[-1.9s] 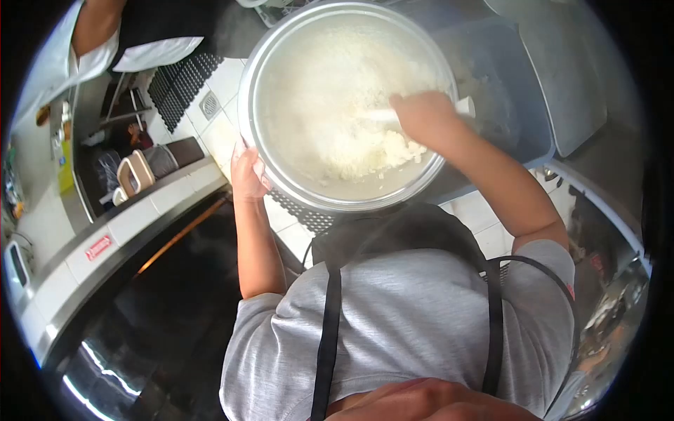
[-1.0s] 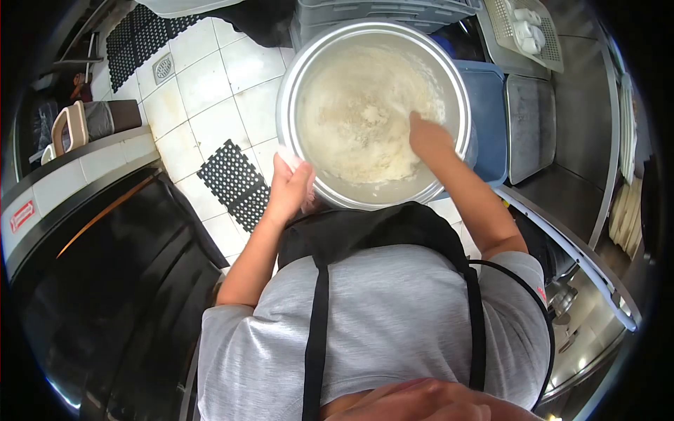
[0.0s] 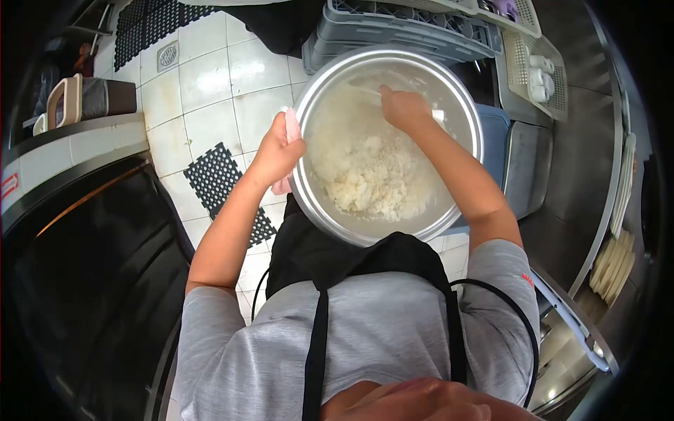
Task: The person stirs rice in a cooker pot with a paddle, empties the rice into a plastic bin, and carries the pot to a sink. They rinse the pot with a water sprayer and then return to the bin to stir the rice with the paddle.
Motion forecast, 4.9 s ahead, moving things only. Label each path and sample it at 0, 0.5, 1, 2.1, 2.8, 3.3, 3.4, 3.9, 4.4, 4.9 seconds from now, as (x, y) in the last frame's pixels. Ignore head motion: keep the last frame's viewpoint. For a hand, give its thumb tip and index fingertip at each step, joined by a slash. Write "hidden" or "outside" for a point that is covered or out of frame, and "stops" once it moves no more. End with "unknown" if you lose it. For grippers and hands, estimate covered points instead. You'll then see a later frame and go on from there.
metal rice cooker pot: (386, 145) (380, 147) (379, 157) (359, 150) (361, 147) (384, 136) (395, 132) (492, 144) (500, 143) (493, 124)
white rice paddle: (384, 99) (352, 172) (376, 118) (352, 150) (350, 132) (403, 169) (435, 162) (452, 152) (472, 87) (459, 80)
pink cloth: (291, 135) (295, 112) (320, 102) (283, 96) (306, 81) (329, 67) (336, 63) (483, 124) (494, 117) (502, 73)
left hand: (301, 141)/(302, 122) (301, 122)/(303, 106) (324, 114)/(322, 109) (289, 109)/(293, 94) (310, 84)/(310, 82) (333, 87)/(329, 72) (346, 85)/(342, 66) (474, 149)/(478, 120) (486, 139)/(489, 112) (495, 92)/(498, 73)
right hand: (395, 103)/(387, 96) (368, 172)/(357, 168) (379, 132)/(375, 124) (361, 152)/(362, 147) (350, 141)/(345, 139) (420, 170)/(409, 166) (456, 167)/(442, 155) (464, 179)/(459, 151) (440, 90)/(429, 77) (451, 83)/(453, 53)

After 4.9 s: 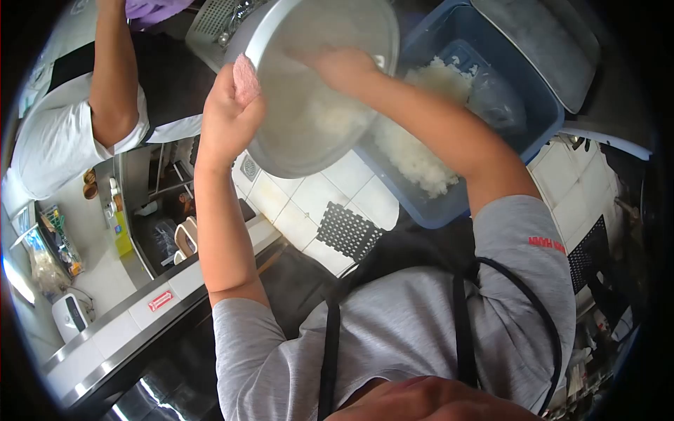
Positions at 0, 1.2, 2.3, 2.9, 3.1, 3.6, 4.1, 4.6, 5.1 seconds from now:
metal rice cooker pot: (319, 82) (311, 74) (298, 76) (296, 68) (299, 70) (293, 76) (291, 68) (283, 67) (286, 72)
white rice paddle: (326, 58) (343, 88) (353, 53) (342, 105) (343, 111) (363, 14) (286, 34) (276, 57) (306, 25)
pink cloth: (245, 81) (265, 58) (243, 52) (249, 43) (255, 47) (242, 45) (225, 40) (225, 45) (216, 52)
left hand: (258, 94)/(253, 77) (271, 76)/(259, 64) (249, 73)/(240, 60) (254, 62)/(245, 52) (260, 65)/(251, 52) (250, 66)/(239, 57) (234, 53)/(225, 48) (236, 55)/(229, 46) (228, 66)/(222, 55)
right hand: (323, 69)/(295, 56) (345, 90)/(331, 87) (358, 55)/(349, 48) (350, 103)/(347, 102) (350, 110)/(344, 107) (354, 18)/(362, 9) (285, 43)/(285, 25) (279, 64)/(279, 44) (298, 27)/(308, 18)

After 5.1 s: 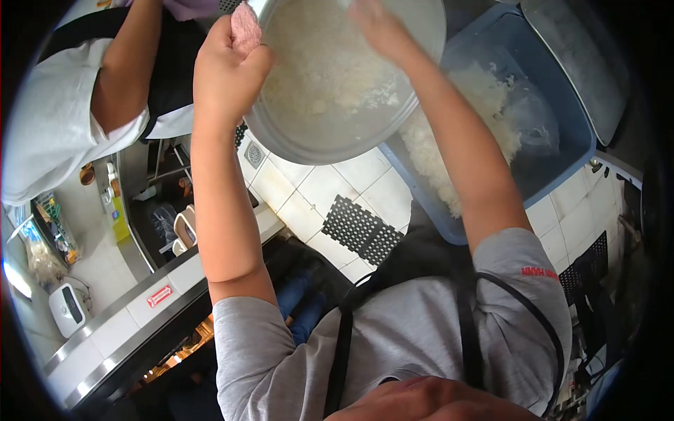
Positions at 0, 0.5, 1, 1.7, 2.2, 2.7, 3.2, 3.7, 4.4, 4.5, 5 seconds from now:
metal rice cooker pot: (342, 65) (349, 64) (344, 66) (355, 66) (360, 68) (348, 72) (354, 71) (353, 83) (376, 77) (377, 76) (381, 82)
white rice paddle: (356, 8) (363, 48) (329, 74) (344, 24) (353, 53) (360, 77) (365, 96) (377, 81) (350, 149) (346, 152) (475, 151)
pink cloth: (245, 27) (246, 23) (236, 39) (259, 24) (259, 22) (252, 35) (262, 25) (265, 45) (292, 36) (294, 38) (275, 47)
left hand: (263, 47)/(253, 32) (264, 42)/(256, 29) (254, 53)/(247, 43) (275, 43)/(262, 34) (274, 41)/(265, 23) (266, 48)/(258, 37) (276, 40)/(262, 30) (283, 55)/(268, 45) (306, 55)/(283, 37) (305, 63)/(284, 47) (294, 68)/(276, 57)
right hand: (349, 10)/(356, 0) outside (338, 80)/(329, 61) (350, 34)/(352, 14) (345, 16)/outside (376, 19)/(387, 7) (365, 102)/(372, 89) (368, 86)/(369, 71) (314, 107)/(313, 126) (310, 106)/(305, 130) (475, 144)/(459, 152)

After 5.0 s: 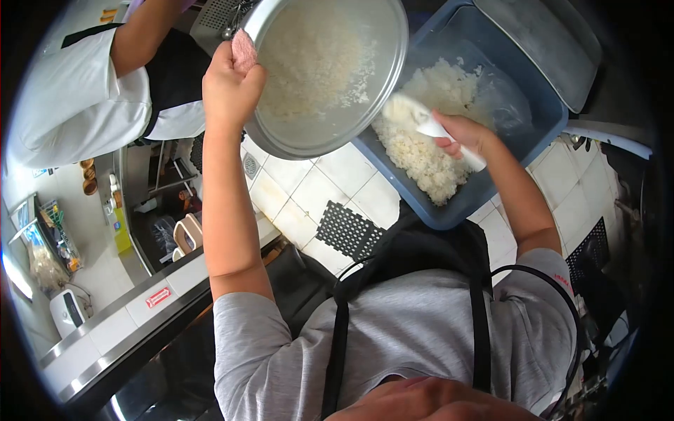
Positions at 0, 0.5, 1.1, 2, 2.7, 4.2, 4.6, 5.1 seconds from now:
metal rice cooker pot: (321, 68) (322, 61) (311, 59) (312, 68) (330, 73) (196, 262) (155, 222) (124, 202)
white rice paddle: (432, 127) (363, 88) (331, 42) (321, 108) (354, 113) hidden hidden hidden
pink cloth: (243, 52) (257, 37) (223, 40) (232, 48) (281, 42) (199, 286) (160, 248) (125, 220)
left hand: (256, 65)/(245, 59) (266, 53)/(254, 46) (238, 48)/(233, 40) (247, 61)/(238, 53) (291, 56)/(272, 49) (189, 281)/(187, 278) (152, 245)/(151, 243) (120, 218)/(119, 216)
right hand: (428, 119)/(419, 131) (366, 95)/(370, 78) (316, 23)/(311, 35) (330, 115)/(327, 103) (359, 117)/(359, 104) (270, 149)/(281, 137) (159, 178)/(162, 170) (104, 142)/(108, 135)

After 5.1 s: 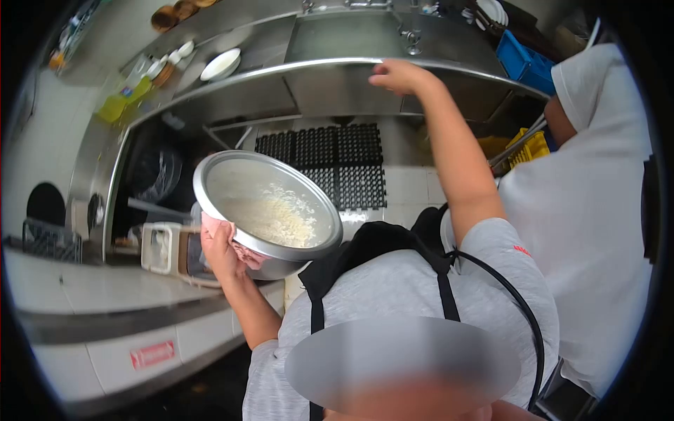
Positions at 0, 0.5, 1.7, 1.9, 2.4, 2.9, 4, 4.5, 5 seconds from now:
metal rice cooker pot: (268, 213) (290, 17) outside outside (411, 3) (416, 18) (430, 68) stops
pink cloth: (236, 244) (226, 28) outside outside outside outside (401, 54) (408, 21) (358, 1)
plastic jug with red cap: hidden (427, 44) (433, 74) (440, 73) (453, 86) (458, 71) (454, 23) outside outside
left hand: (224, 224)/(218, 206) (225, 6)/(226, 1) outside outside outside outside (408, 53)/(403, 55) (415, 16)/(413, 20) outside
right hand: (372, 80)/(378, 79) (473, 46)/(476, 50) (437, 79)/(433, 80) (445, 77)/(444, 78) (453, 75)/(452, 78) (455, 63)/(460, 69) (462, 13)/(459, 18) outside outside

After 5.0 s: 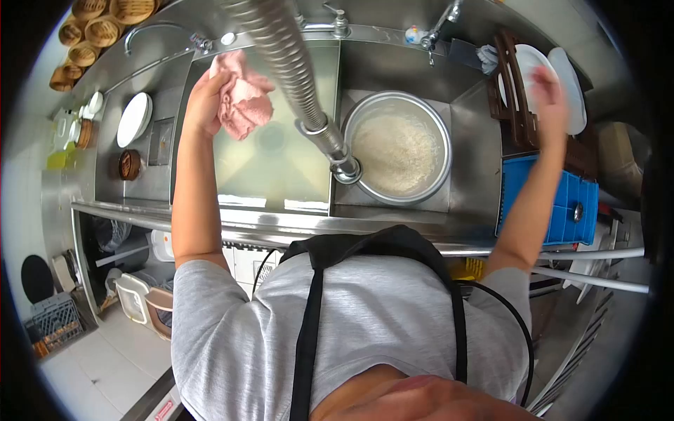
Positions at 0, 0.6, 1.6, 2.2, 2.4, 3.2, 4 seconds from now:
pink cloth: (242, 97) (194, 172) (170, 192) stops
water sprayer with spring hose: (336, 153) (386, 107) (415, 98) (414, 72) (416, 73) (418, 97) (485, 87)
left hand: (232, 74)/(244, 66) (177, 155)/(184, 143) (150, 185)/(152, 173) (150, 185)/(152, 172) stops
right hand: (526, 86)/(537, 66) (373, 92)/(371, 77) (434, 50)/(439, 42) (421, 29)/(432, 13) (436, 26)/(444, 16) (450, 39)/(450, 31) (521, 32)/(519, 27)

